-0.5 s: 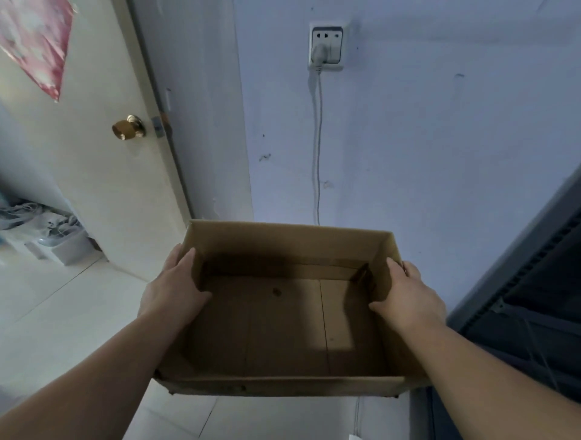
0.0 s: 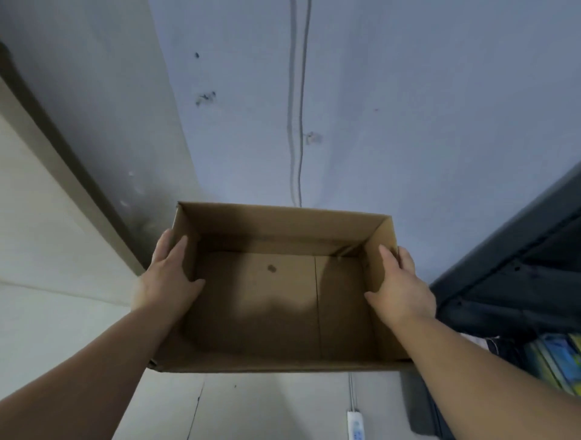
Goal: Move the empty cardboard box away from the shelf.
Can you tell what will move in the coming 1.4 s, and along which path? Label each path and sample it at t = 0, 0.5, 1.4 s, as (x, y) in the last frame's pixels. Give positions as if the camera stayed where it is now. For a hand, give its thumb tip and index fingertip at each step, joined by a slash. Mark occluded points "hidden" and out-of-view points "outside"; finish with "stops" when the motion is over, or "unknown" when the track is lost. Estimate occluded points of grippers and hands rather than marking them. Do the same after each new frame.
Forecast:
empty brown cardboard box: (283, 289) (272, 278) (275, 275)
left hand: (202, 276)/(181, 229) (214, 262)/(202, 228) (217, 263)/(208, 230)
right hand: (368, 288)/(386, 242) (340, 282)/(355, 249) (340, 289)/(351, 250)

